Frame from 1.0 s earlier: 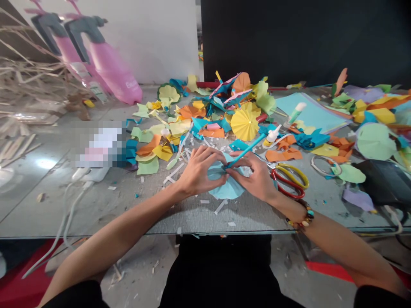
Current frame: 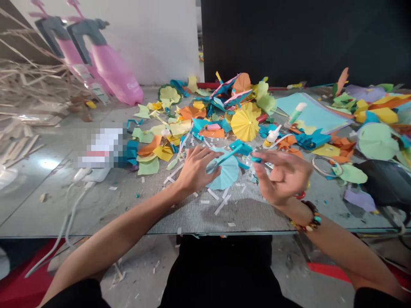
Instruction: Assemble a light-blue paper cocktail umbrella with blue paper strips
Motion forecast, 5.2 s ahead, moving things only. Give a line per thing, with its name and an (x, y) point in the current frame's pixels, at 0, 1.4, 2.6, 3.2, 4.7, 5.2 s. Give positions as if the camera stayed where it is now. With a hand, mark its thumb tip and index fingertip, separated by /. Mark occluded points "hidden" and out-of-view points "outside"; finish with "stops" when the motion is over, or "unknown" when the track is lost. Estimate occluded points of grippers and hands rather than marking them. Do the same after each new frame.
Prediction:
small rolled blue paper strip: (256, 159) (232, 167) (232, 169) (231, 170) (228, 165) (229, 165)
left hand: (218, 165)/(222, 157) (232, 174)/(230, 166) (227, 173)/(230, 169) (227, 173)/(230, 166) (226, 171)/(224, 156) (224, 169)/(226, 160)
right hand: (255, 165)/(280, 156) (236, 172)/(236, 163) (236, 172)/(237, 169) (236, 176)/(235, 172) (234, 169)/(232, 165) (234, 169)/(232, 166)

